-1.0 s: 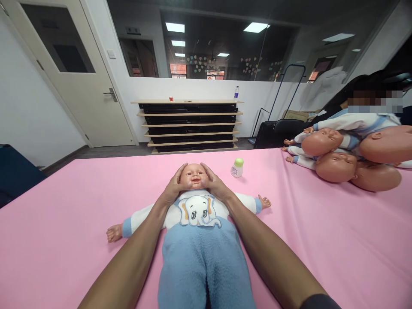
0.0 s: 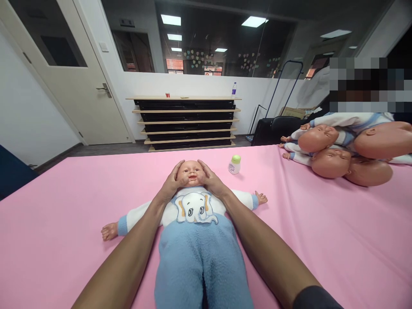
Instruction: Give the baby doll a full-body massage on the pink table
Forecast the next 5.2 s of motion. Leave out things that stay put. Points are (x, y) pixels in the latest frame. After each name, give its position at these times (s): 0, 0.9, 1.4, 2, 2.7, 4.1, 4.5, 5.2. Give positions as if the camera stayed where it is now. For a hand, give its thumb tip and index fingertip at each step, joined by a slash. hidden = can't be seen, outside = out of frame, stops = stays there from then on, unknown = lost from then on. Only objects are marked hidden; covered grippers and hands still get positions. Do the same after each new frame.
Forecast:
left hand: (189, 178)/(184, 161) (193, 186)/(184, 160) (188, 174)/(185, 161) (190, 180)/(184, 161) (193, 180)/(185, 160) (189, 175)/(185, 161) (191, 184)/(184, 161) (192, 184)/(185, 160)
right hand: (199, 176)/(200, 160) (195, 183)/(200, 160) (204, 167)/(200, 160) (200, 177)/(200, 160) (195, 181)/(201, 160) (199, 170)/(199, 160) (198, 182)/(200, 160) (196, 183)/(200, 160)

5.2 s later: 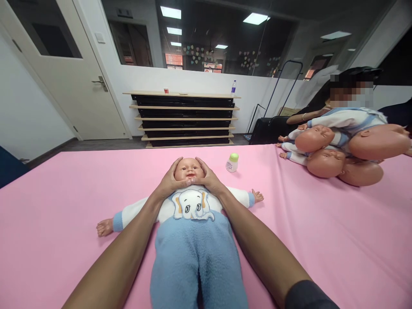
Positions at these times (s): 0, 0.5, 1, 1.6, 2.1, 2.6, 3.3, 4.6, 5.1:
baby doll in blue and white elephant romper: (192, 224) (193, 224) (192, 223) (193, 232) (195, 238) (196, 235) (195, 241) hidden (194, 236)
left hand: (190, 182)/(182, 158) (185, 170)/(183, 158) (182, 170)/(179, 159) (138, 225)/(139, 203) (104, 240)/(108, 235) (121, 200)/(123, 196) (165, 202)/(164, 182) unknown
right hand: (193, 180)/(198, 157) (196, 168)/(197, 158) (204, 164)/(200, 161) (241, 200)/(242, 195) (260, 224)/(252, 208) (254, 190)/(251, 183) (213, 200)/(220, 179) unknown

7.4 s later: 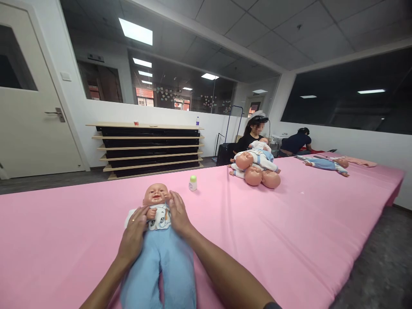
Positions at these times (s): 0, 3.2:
left hand: (143, 217)/(148, 206) outside/(142, 286)
right hand: (171, 201)/(170, 192) (170, 203)/(172, 205)

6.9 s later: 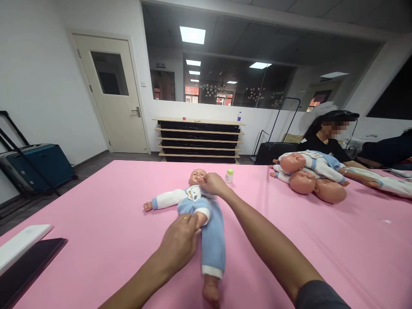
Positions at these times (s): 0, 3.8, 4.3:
left hand: (195, 227)/(198, 225) (214, 219)/(213, 219) (157, 279)/(161, 263)

